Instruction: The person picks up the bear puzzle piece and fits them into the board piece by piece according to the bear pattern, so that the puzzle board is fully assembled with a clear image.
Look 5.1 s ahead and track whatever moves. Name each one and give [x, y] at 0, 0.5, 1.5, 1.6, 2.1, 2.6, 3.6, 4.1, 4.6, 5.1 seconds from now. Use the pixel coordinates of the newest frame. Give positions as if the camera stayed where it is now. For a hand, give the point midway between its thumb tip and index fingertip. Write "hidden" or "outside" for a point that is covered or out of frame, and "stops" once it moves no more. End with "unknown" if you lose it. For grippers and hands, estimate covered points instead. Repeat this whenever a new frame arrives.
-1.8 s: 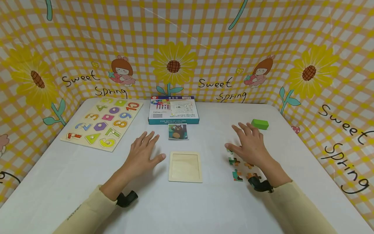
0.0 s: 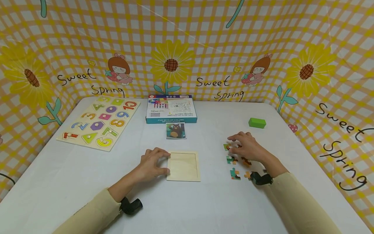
green corner puzzle piece: [227, 147] [227, 147] [228, 147] [228, 147] [223, 146] [208, 149] [182, 158] [175, 157] stops
right hand: [238, 144] [239, 147] [240, 147] [240, 147] [235, 146] [220, 149] [195, 158] [189, 157] stops

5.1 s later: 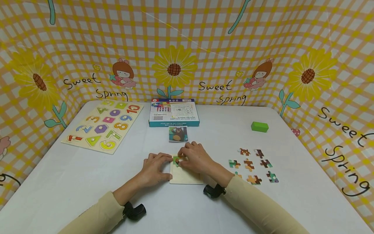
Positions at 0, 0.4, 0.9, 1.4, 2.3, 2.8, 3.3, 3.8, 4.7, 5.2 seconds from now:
right hand: [189, 160] [189, 159] [191, 158] [205, 154] [243, 149] [252, 149] [255, 151] [255, 152] [256, 152] [252, 150]

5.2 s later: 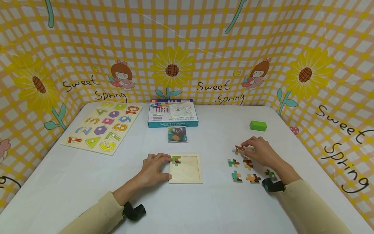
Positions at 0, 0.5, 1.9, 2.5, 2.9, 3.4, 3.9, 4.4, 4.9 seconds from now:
brown bear face puzzle piece: [240, 149] [225, 150] [187, 159] [184, 160] stops
left hand: [182, 167] [183, 167] [183, 167] [182, 167] [182, 167] [183, 167] [189, 159] [192, 159] [192, 159]
right hand: [251, 149] [237, 150] [201, 159] [197, 159] stops

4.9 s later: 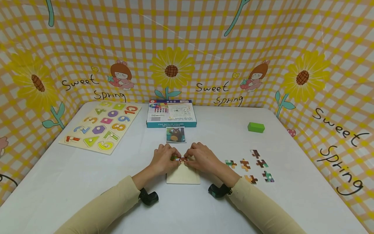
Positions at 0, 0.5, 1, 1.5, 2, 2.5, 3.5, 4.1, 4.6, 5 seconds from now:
dark purple corner puzzle piece: [255, 153] [255, 153] [255, 153] [255, 153] [255, 153] [256, 153] [256, 153] [255, 151] [243, 149] [227, 152]
right hand: [195, 160] [197, 159] [218, 152] [245, 149] [261, 149] [265, 151] [265, 153] [265, 151] [254, 150] [238, 153]

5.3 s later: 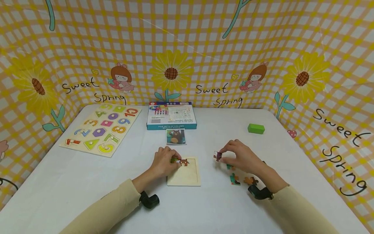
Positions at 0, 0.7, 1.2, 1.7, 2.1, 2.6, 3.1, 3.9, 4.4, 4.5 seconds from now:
dark purple corner puzzle piece: [217, 155] [199, 162] [194, 162] stops
left hand: [190, 161] [190, 162] [190, 161] [190, 162] [190, 161] [192, 161] [198, 161] [198, 160] [183, 163] [182, 165]
right hand: [229, 156] [211, 161] [206, 161] stops

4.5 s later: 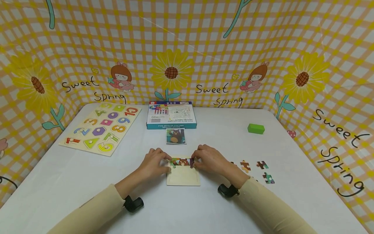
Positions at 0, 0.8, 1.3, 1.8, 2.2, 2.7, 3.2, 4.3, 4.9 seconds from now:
teal and brown edge puzzle piece: hidden hidden hidden [229, 165] [229, 165] [230, 165] [230, 165] [210, 164] [189, 166]
right hand: [203, 161] [203, 161] [216, 158] [237, 160] [242, 164] [242, 164] [242, 164] [222, 164] [202, 166]

